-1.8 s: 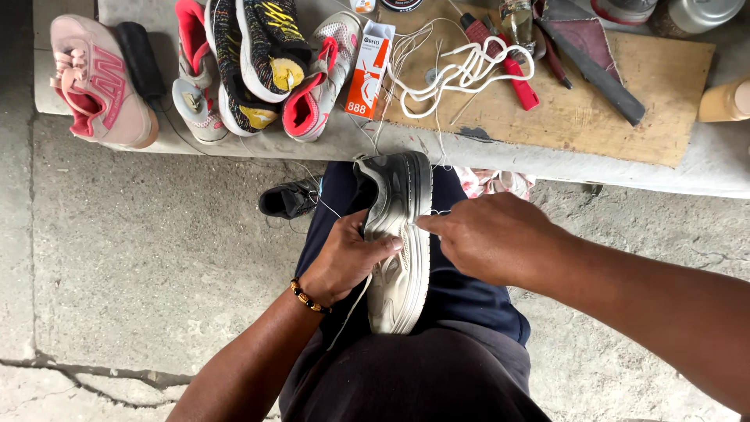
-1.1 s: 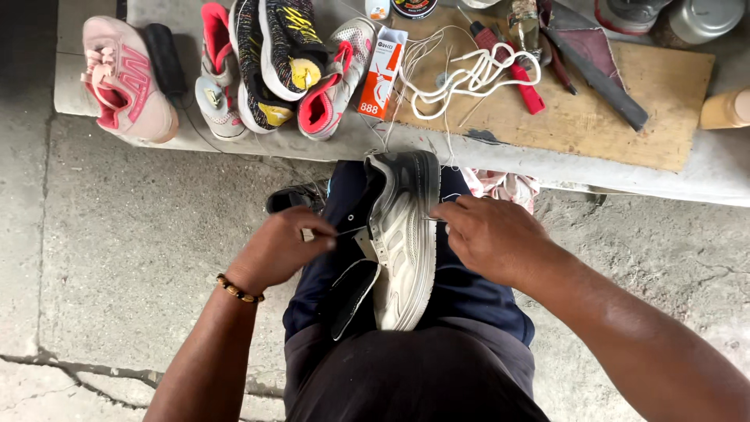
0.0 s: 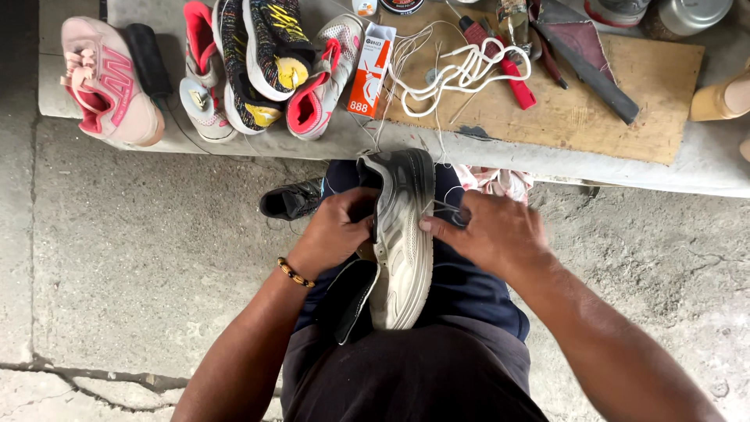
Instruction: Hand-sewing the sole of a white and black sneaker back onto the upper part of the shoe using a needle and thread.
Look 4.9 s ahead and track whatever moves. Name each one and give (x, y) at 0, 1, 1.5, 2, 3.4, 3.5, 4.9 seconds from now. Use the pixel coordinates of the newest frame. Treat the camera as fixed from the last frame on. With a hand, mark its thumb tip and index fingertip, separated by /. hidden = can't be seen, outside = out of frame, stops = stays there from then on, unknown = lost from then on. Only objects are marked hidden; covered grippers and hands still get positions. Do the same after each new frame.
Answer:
stitching awl with dark handle: (455, 213) (441, 226) (443, 229) (443, 229) (446, 232) (446, 232) (561, 252)
white sewing thread: (446, 205) (348, 205) (428, 221) (429, 221) (429, 224) (429, 224) (467, 206)
left hand: (384, 214)/(389, 204) (330, 199)/(324, 187) (373, 217)/(382, 208) (374, 216)/(378, 218) (396, 240)/(399, 234) (397, 240)/(400, 233) (356, 229)/(365, 223)
right hand: (422, 225)/(462, 229) (443, 225)/(431, 220) (447, 237)/(440, 224) (448, 237)/(439, 226) (449, 238)/(442, 227) (449, 237)/(442, 226) (559, 219)/(523, 209)

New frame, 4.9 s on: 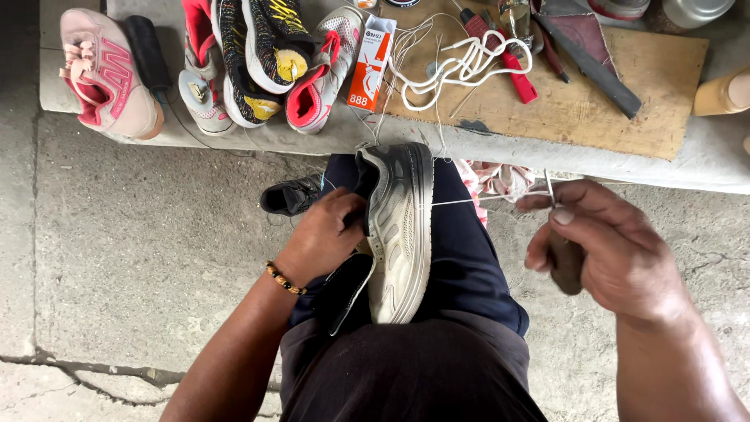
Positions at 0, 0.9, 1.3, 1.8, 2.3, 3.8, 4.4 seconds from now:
stitching awl with dark handle: (562, 246) hidden hidden (461, 212) (436, 217) (445, 234) (434, 226)
white sewing thread: (469, 200) (451, 197) (456, 193) (481, 211) (452, 205) (452, 212) (452, 212)
left hand: (357, 223)/(367, 217) (342, 197)/(348, 195) (329, 197)/(320, 218) (366, 214)/(368, 207) (322, 173)/(299, 194) (409, 229)/(404, 219) (408, 228)/(405, 220)

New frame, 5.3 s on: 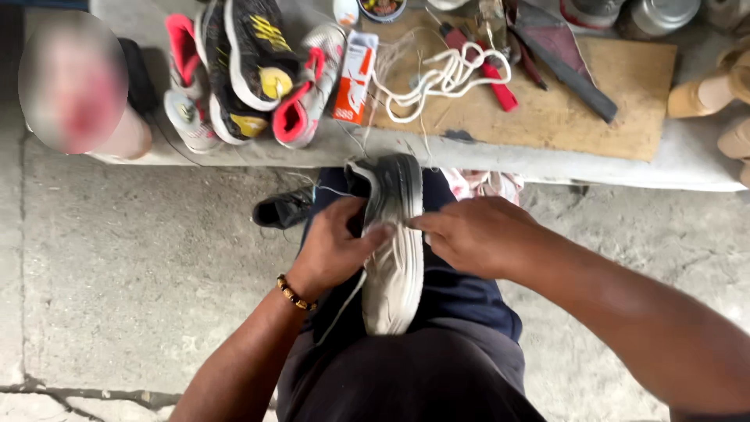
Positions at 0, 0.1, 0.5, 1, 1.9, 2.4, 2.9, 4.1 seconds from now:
stitching awl with dark handle: (410, 224) (414, 219) (416, 228) (420, 228) (428, 228) (450, 219) hidden (431, 239)
white sewing thread: (332, 190) (334, 196) (343, 223) (377, 217) (434, 208) (426, 212) (439, 240) (427, 232)
left hand: (384, 222)/(376, 209) (369, 198)/(366, 190) (327, 224)/(326, 223) (377, 230)/(383, 224) (337, 205)/(327, 214) (327, 199)/(321, 195) (363, 228)/(371, 219) (361, 226)/(367, 216)
right hand: (431, 233)/(416, 224) (438, 234)/(422, 223) (432, 238)/(420, 221) (418, 230)/(425, 231) (444, 236)/(429, 243) (438, 243)/(431, 206) (458, 246)/(457, 240) (438, 242)/(425, 233)

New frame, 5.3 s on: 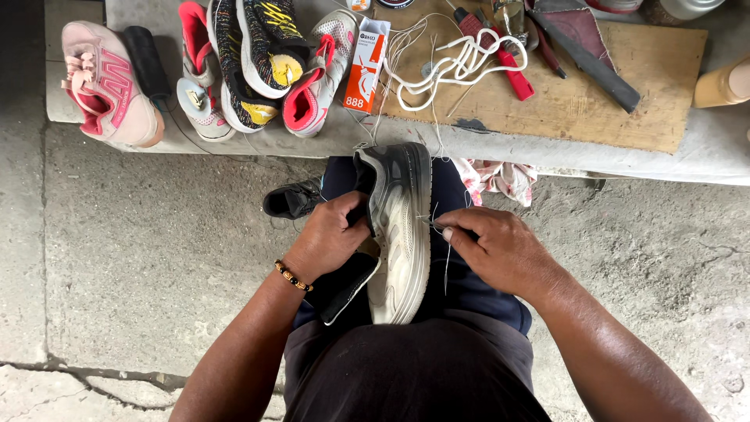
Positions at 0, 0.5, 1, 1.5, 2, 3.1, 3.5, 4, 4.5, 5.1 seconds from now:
stitching awl with dark handle: (439, 226) (435, 224) (436, 226) (441, 217) (446, 210) (440, 216) (493, 217) (439, 233) (440, 236) (426, 230)
white sewing thread: (436, 223) (433, 220) (434, 220) (449, 202) (429, 210) (424, 217) (448, 204) stops
left hand: (366, 219)/(376, 206) (369, 219)/(377, 206) (370, 218)/(377, 206) (363, 218)/(373, 211) (314, 189)/(315, 203) (329, 184)/(307, 196) (378, 204)/(373, 190) (404, 240)/(402, 226) (402, 238)/(402, 226) (401, 240)/(398, 232)

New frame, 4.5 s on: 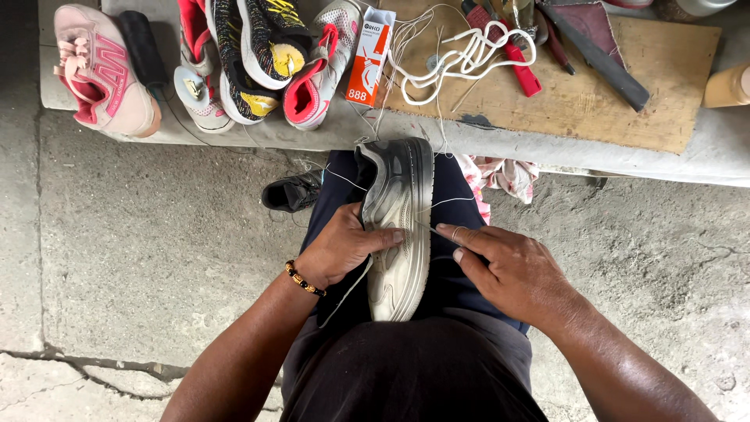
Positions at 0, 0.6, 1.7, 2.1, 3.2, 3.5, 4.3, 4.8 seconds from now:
stitching awl with dark handle: (443, 233) (429, 228) (425, 217) (429, 221) (437, 234) (446, 226) (440, 231) (447, 250)
white sewing thread: (452, 200) (452, 200) (452, 200) (356, 212) (451, 198) stops
left hand: (404, 235)/(404, 223) (403, 237)/(400, 228) (381, 195)/(384, 187) (338, 210)/(340, 211) (392, 218)/(392, 209) (364, 203)/(356, 207) (357, 201)/(364, 192) (364, 229)/(376, 217)
right hand: (461, 247)/(441, 225) (459, 244)/(439, 228) (452, 235)/(432, 219) (436, 232)/(431, 218) (431, 249)/(442, 245) (459, 231)/(451, 254) (447, 233)/(436, 225) (456, 254)/(438, 244)

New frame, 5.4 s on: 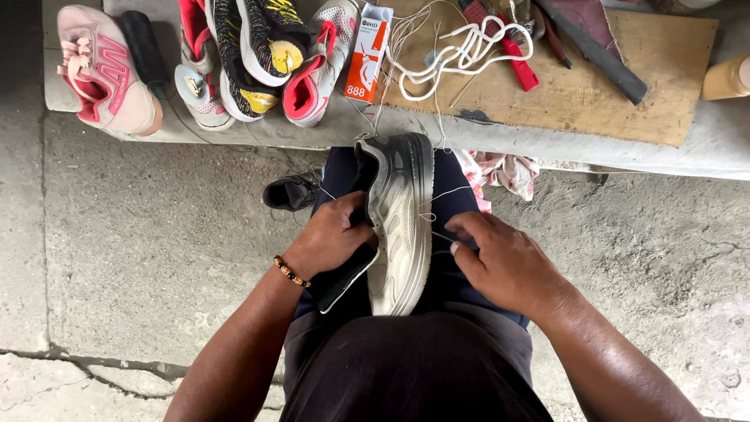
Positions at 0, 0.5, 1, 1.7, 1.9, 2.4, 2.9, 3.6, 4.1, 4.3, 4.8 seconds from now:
stitching awl with dark handle: (449, 239) (448, 229) (444, 231) (440, 234) (441, 233) (439, 232) (436, 231) (448, 223) (439, 214) (441, 213) (443, 221)
left hand: (375, 225)/(379, 210) (387, 221)/(383, 207) (385, 213)/(383, 205) (383, 213)/(383, 205) (381, 213)/(381, 204) (379, 213)/(380, 204) (386, 215)/(385, 209) stops
right hand: (458, 239)/(447, 221) (457, 231)/(443, 224) (454, 232)/(441, 225) (448, 234)/(438, 227) (448, 234)/(438, 226) (443, 237)/(435, 228) (442, 235)/(431, 228) (457, 225)/(447, 212) (453, 215)/(444, 209) (456, 218)/(447, 210) (453, 228)/(441, 217)

